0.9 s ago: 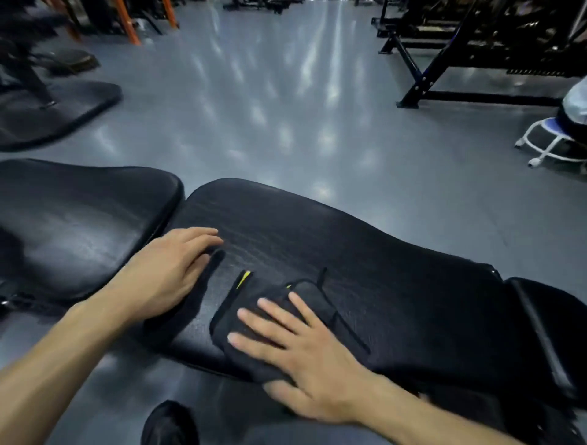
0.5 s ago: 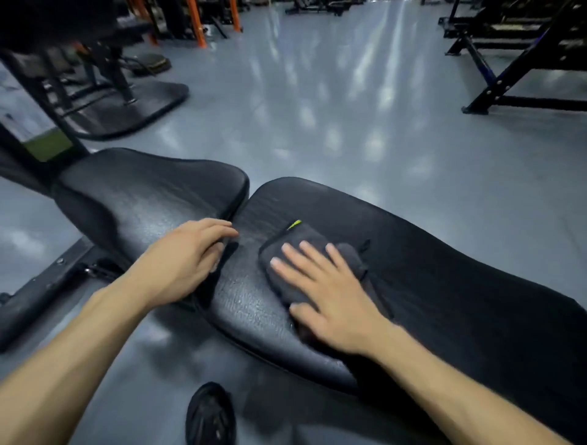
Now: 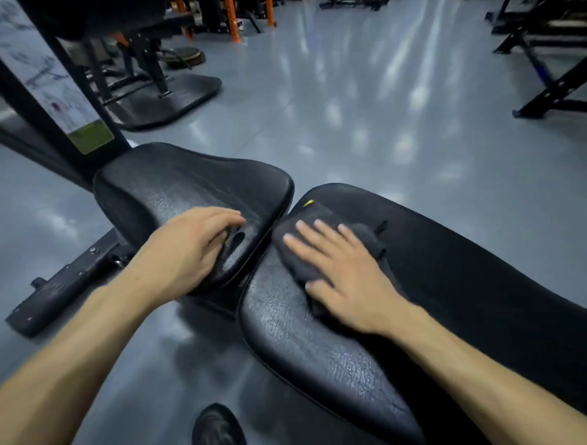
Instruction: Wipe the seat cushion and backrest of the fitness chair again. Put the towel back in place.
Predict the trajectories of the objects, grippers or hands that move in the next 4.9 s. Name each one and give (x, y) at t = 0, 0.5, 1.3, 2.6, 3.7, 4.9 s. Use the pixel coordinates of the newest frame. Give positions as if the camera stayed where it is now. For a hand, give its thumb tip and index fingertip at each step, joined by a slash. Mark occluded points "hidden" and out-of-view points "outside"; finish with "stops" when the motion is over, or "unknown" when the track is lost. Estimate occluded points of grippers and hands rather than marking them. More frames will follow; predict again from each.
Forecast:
dark gray towel with yellow trim: (328, 248) (332, 196) (210, 272) (94, 187) (149, 297) outside
left hand: (222, 233)/(239, 226) (198, 200)/(216, 193) (127, 198)/(155, 196) (34, 220)/(68, 211) (75, 268)/(93, 265) outside
right hand: (310, 285)/(288, 235) (321, 200)/(307, 179) (197, 313)/(177, 272) (97, 196)/(84, 195) (181, 248)/(152, 268) (192, 337)/(130, 308)

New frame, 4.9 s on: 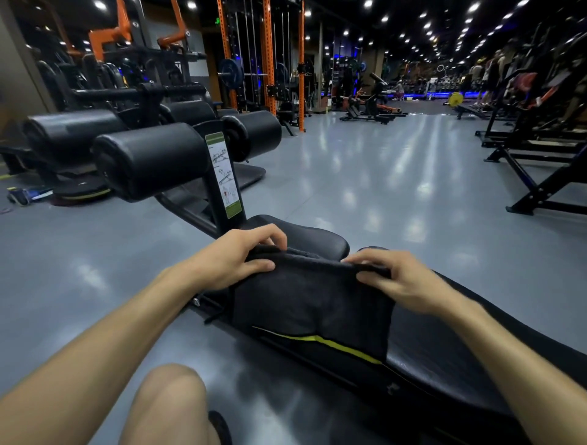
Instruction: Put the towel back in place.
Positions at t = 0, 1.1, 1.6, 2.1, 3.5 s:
dark gray towel with yellow trim: (314, 303) (297, 247) (273, 187) (179, 7) (94, 94)
left hand: (275, 264)/(283, 250) (261, 248)/(241, 248) (233, 187)/(231, 187) (95, 13)/(101, 8) (101, 65)/(93, 73)
right hand: (359, 275)/(344, 263) (328, 219)/(336, 215) (303, 175)/(303, 172) outside (146, 94)/(159, 101)

